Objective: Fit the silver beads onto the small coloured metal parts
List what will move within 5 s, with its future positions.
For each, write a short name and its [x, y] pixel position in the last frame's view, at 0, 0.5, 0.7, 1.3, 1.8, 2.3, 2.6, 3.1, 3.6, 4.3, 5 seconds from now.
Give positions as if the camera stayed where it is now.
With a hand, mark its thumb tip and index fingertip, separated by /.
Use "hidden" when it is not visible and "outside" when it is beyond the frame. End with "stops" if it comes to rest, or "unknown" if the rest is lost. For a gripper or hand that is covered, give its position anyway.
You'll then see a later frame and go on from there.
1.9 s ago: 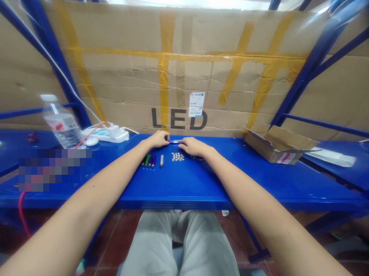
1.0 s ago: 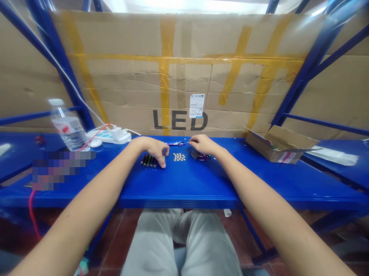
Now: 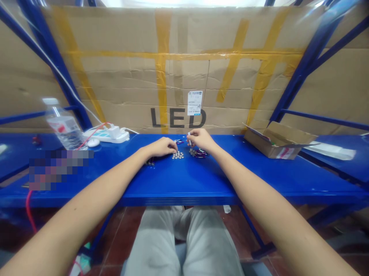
left hand: [175, 151]/[177, 152] [170, 149]/[171, 151] [167, 151]/[169, 151] [161, 151]/[164, 152] [167, 148]/[168, 148] [182, 142]/[184, 141] [181, 141]/[183, 141] stops
right hand: [187, 137]/[187, 139] [187, 138]/[186, 141] [185, 139]/[183, 138] [184, 146]/[182, 144] [183, 147]/[182, 145] [185, 143]/[182, 143] [184, 143]/[182, 141] [183, 143]/[182, 140] [185, 141]/[183, 139] [186, 140]/[183, 139] [186, 137]/[181, 136]

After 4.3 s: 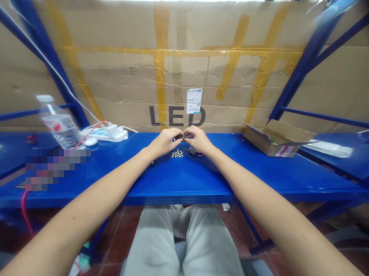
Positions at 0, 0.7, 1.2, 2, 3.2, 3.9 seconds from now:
right hand: [185, 139]/[182, 137] [185, 136]/[180, 134] [187, 134]/[182, 134] [189, 133]/[184, 133] [186, 138]/[186, 133] [187, 135]/[187, 132]

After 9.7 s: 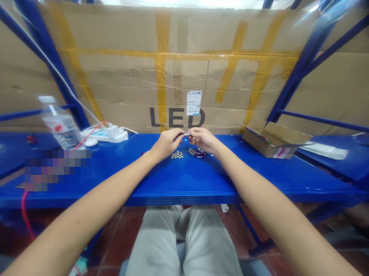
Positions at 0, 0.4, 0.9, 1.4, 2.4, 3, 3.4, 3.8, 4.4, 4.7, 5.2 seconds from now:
silver metal tube: [188, 134] [188, 134] [189, 135] [188, 137] [188, 136] [185, 137] [183, 139] [183, 141] [181, 146] [182, 146] [184, 146]
left hand: [183, 136]/[185, 137] [184, 136]/[185, 137] [184, 136]/[186, 136] [186, 138]/[189, 135] [187, 137]/[191, 131] [182, 135]/[184, 138] [174, 137]/[178, 134] [167, 150]/[171, 150] [165, 151]/[169, 153] [171, 146]/[176, 146] [183, 146]/[186, 147]
right hand: [187, 133]/[190, 134] [188, 133]/[190, 134] [188, 134]/[190, 134] [188, 137]/[190, 135] [188, 137]/[188, 136] [184, 140]/[183, 141] [182, 142]/[180, 140] [183, 145]/[180, 144] [185, 149]/[179, 149] stops

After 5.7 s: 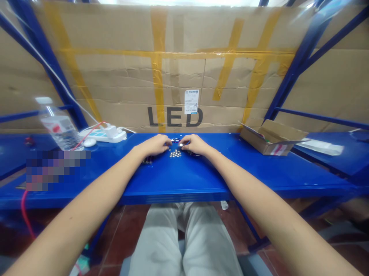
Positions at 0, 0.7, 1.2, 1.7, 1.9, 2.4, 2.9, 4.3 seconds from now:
silver metal tube: [181, 144] [181, 144] [181, 143] [179, 139] [172, 134] [171, 132] [179, 136] [182, 138]
small silver end cap: hidden hidden hidden hidden hidden [193, 147] [185, 134] [186, 138]
left hand: [168, 147]/[172, 147] [165, 149]/[168, 152] [178, 142]/[180, 142] [180, 139]/[179, 139] [175, 131]/[175, 131] [173, 131]/[174, 129] [181, 139]/[182, 137] [182, 138]/[182, 141]
right hand: [183, 148]/[179, 146] [182, 149]/[178, 146] [182, 147]/[180, 147] [179, 144]/[176, 142] [185, 139]/[182, 138] [195, 150]/[193, 151] [185, 134]/[186, 134] [184, 139]/[189, 142]

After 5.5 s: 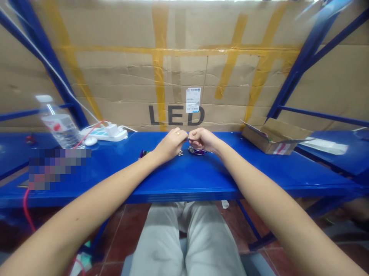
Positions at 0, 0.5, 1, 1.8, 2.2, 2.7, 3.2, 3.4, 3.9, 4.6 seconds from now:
silver metal tube: [186, 137] [185, 136] [184, 138] [187, 137] [187, 135] [187, 137] [202, 133] [204, 142] [204, 145] [207, 146]
left hand: [186, 139]/[186, 143] [185, 137]/[187, 137] [183, 137]/[182, 143] [184, 139]/[187, 142] [184, 137]/[184, 141] [184, 138]/[184, 142] [179, 133]/[181, 131] stops
right hand: [190, 141]/[192, 140] [189, 136]/[190, 140] [188, 139]/[190, 143] [188, 138]/[194, 136] [187, 137]/[192, 136] [188, 138]/[192, 138] [199, 135]/[200, 138] [205, 144]/[203, 145] [204, 148]/[202, 148] [205, 145]/[208, 143]

